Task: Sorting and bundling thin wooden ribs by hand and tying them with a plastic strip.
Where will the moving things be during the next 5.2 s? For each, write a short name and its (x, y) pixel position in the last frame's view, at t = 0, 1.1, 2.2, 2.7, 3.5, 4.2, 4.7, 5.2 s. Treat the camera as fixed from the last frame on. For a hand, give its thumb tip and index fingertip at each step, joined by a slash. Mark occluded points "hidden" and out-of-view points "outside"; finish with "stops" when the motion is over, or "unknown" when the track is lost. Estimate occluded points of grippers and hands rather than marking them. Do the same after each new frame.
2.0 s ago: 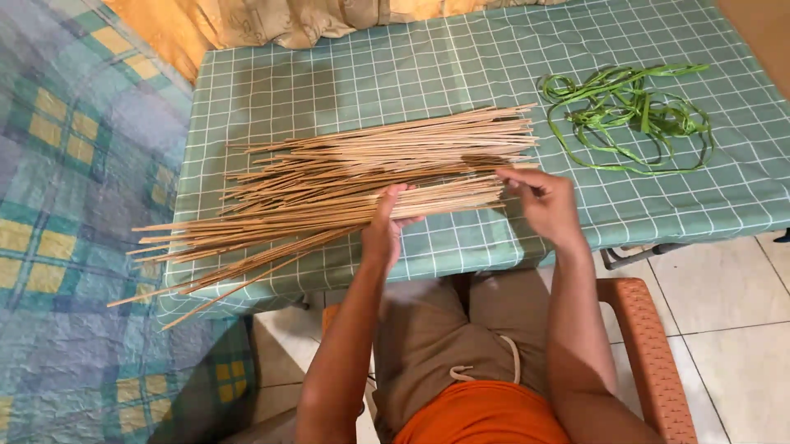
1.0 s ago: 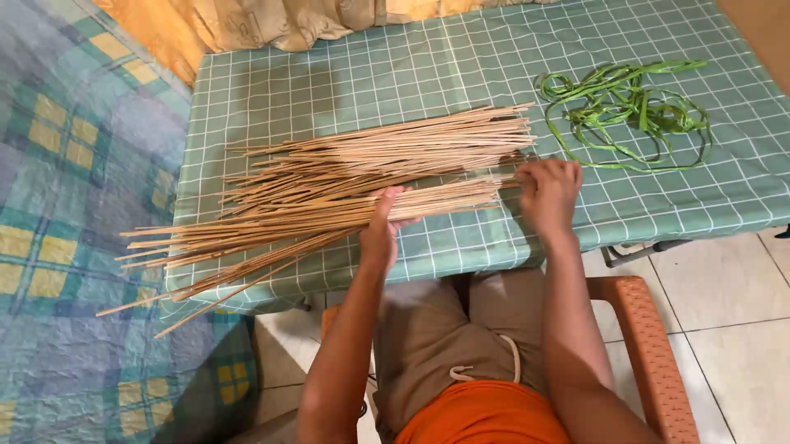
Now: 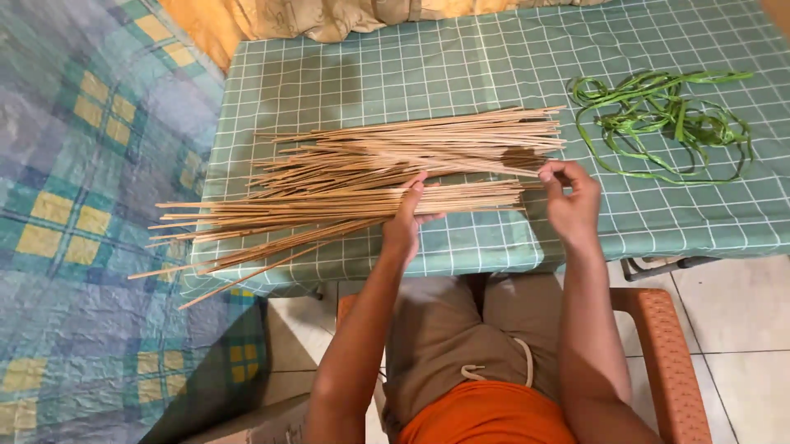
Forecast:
bundle of thin wooden ribs: (353, 207) (356, 206) (351, 211) (357, 216) (390, 240) (390, 243) (374, 243) (375, 241)
left hand: (418, 187)/(424, 174) (413, 183)/(421, 181) (408, 184)/(417, 186) (402, 182)/(414, 181) (452, 214)/(473, 218) (464, 220)/(477, 213) (455, 212)/(472, 213) (454, 211)/(468, 217)
right hand: (545, 173)/(541, 171) (529, 177)/(526, 178) (532, 188)/(524, 182) (503, 212)/(494, 200) (587, 186)/(536, 192) (583, 185)/(535, 184) (566, 183)/(530, 184) (586, 190)/(539, 184)

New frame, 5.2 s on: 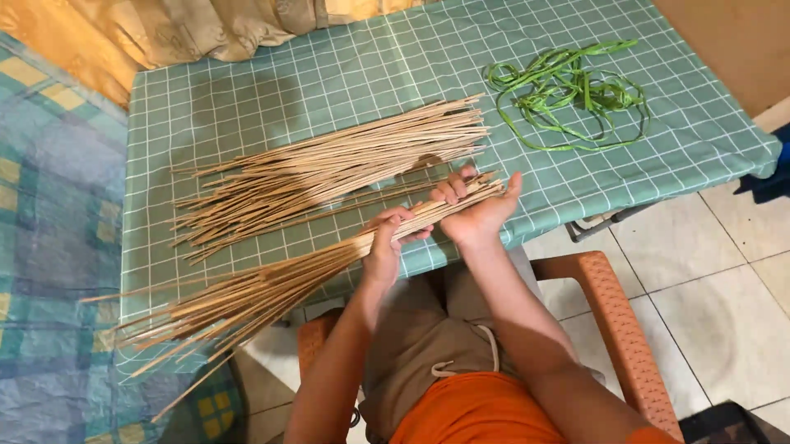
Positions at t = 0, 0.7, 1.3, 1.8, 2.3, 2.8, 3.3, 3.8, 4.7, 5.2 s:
bundle of thin wooden ribs: (323, 263) (320, 272) (323, 265) (318, 253) (307, 244) (307, 243) (307, 243) (339, 228) (344, 233) (333, 240)
green plastic strip: hidden hidden hidden hidden hidden (603, 80) outside (440, 121) (413, 180) (418, 177)
left hand: (397, 217)/(413, 219) (404, 222)/(419, 222) (389, 216)/(412, 222) (378, 215)/(393, 209) (349, 212)/(365, 204) (355, 211)/(368, 207) (351, 213)/(368, 210) (368, 210)/(392, 211) (389, 237)/(410, 240) (389, 231)/(412, 233)
right hand: (515, 172)/(471, 175) (501, 170)/(477, 184) (497, 171)/(477, 186) (485, 164)/(464, 172) (541, 110)/(536, 107) (598, 71)/(589, 85) outside (446, 102)/(430, 94) (421, 182)/(397, 175) (421, 183)/(405, 171)

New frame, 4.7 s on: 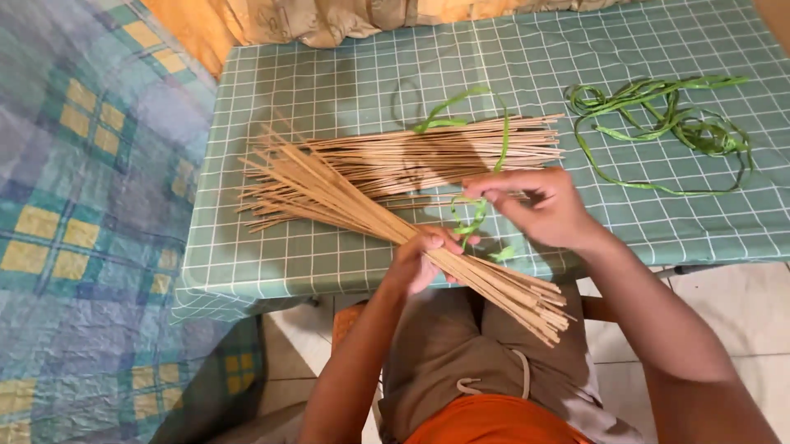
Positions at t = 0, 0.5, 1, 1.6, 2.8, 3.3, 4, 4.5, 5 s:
bundle of thin wooden ribs: (397, 229) (388, 234) (375, 233) (367, 237) (360, 229) (352, 226) (369, 213) (368, 197) (311, 175)
green plastic strip: (484, 191) (486, 189) (508, 179) (499, 188) (568, 185) (572, 227) (496, 279) (504, 265) (477, 210)
left hand: (441, 242)/(461, 249) (444, 236)/(467, 243) (439, 238)/(457, 244) (447, 234)/(463, 241) (386, 211)/(405, 208) (384, 204)/(409, 201) (431, 196)/(456, 195) (435, 180)/(459, 178) (426, 189)/(443, 193)
right hand: (491, 195)/(470, 183) (488, 195)/(475, 181) (512, 176)/(501, 167) (503, 189)/(486, 178) (517, 222)/(512, 197) (466, 199)/(463, 185) (473, 213)/(470, 219) (480, 210)/(475, 205) (516, 191)/(491, 193)

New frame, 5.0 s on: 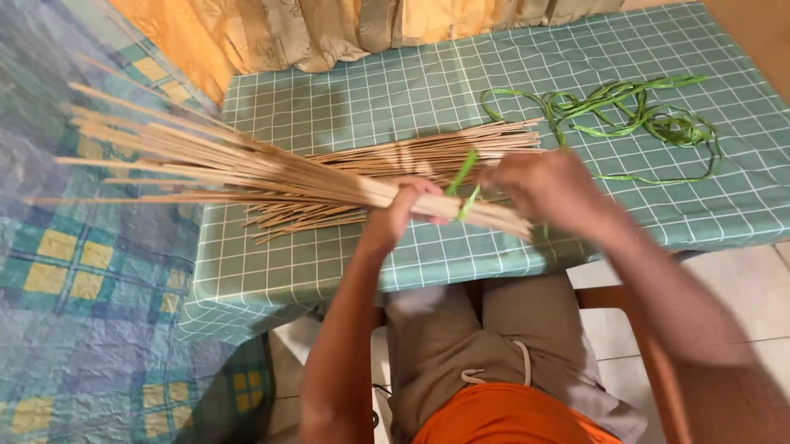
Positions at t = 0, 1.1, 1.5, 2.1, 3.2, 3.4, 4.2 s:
bundle of thin wooden ribs: (315, 180) (332, 182) (334, 176) (339, 199) (357, 182) (356, 191) (368, 216)
green plastic strip: (469, 202) (473, 195) (478, 202) (464, 221) (497, 218) (487, 149) (504, 216)
left hand: (421, 187)/(437, 190) (416, 175)/(437, 181) (434, 181)/(449, 184) (408, 191)/(424, 197) (440, 183)/(453, 193) (407, 149)/(426, 156) (441, 196)/(456, 207)
right hand: (503, 181)/(481, 184) (527, 140)/(509, 136) (505, 187)/(496, 185) (511, 174)/(511, 170) (551, 172)/(510, 179) (521, 218)/(500, 216) (513, 198)/(502, 200)

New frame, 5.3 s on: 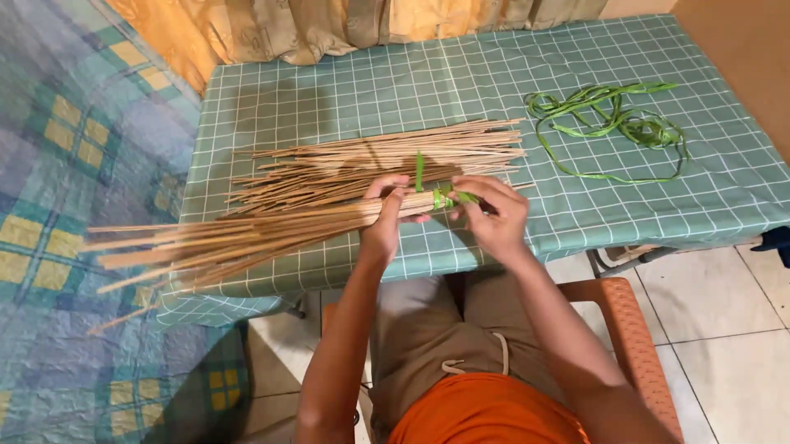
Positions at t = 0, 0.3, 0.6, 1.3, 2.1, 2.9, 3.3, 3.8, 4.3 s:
bundle of thin wooden ribs: (321, 223) (339, 235) (335, 222) (322, 231) (321, 230) (319, 230) (317, 230) (306, 252) (299, 243)
green plastic strip: (444, 197) (429, 191) (419, 191) (431, 197) (434, 201) (429, 215) (430, 212) (438, 220) (439, 224)
left hand: (399, 190)/(406, 180) (412, 199)/(413, 194) (412, 200)/(413, 197) (424, 206)/(428, 204) (424, 207)/(426, 204) (419, 207)/(423, 208) (425, 209)/(427, 211) (433, 220)/(431, 220) (436, 226)/(433, 224)
right hand: (461, 191)/(454, 190) (433, 194)/(450, 179) (425, 201)/(429, 197) (432, 201)/(440, 187) (426, 210)/(430, 192) (434, 215)/(430, 204) (430, 218)/(431, 201) (441, 223)/(438, 215) (442, 225)/(432, 211)

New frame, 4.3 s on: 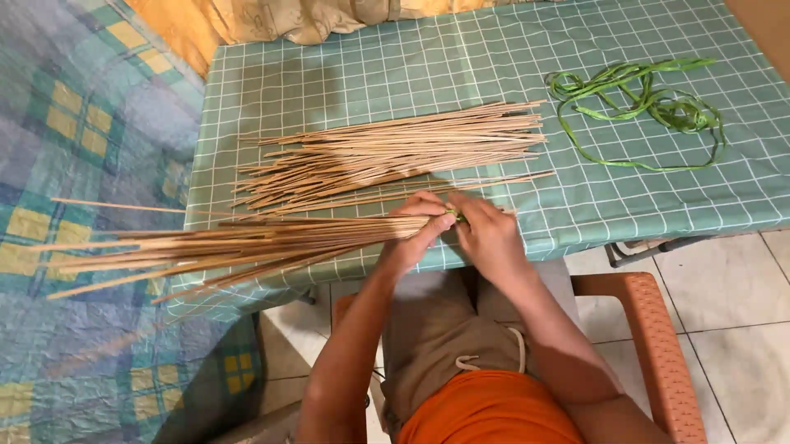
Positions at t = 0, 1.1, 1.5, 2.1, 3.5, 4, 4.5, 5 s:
bundle of thin wooden ribs: (309, 236) (310, 225) (313, 231) (319, 221) (300, 199) (345, 177) (577, 85) (583, 125)
green plastic strip: (456, 216) (457, 214) (459, 214) (440, 202) (426, 206) (458, 238) (595, 182) (602, 191)
left hand: (452, 219)/(450, 216) (448, 214)/(442, 211) (452, 215)/(444, 215) (430, 196)/(427, 195) (410, 183)/(397, 186) (441, 215)/(439, 210) (452, 217)/(457, 201) (442, 202)/(448, 198)
right hand: (459, 216)/(448, 202) (459, 217)/(464, 213) (462, 218)/(466, 213) (458, 197)/(453, 203) (440, 218)/(444, 226) (443, 239)/(436, 200) (571, 192)/(603, 160) (598, 179)/(604, 167)

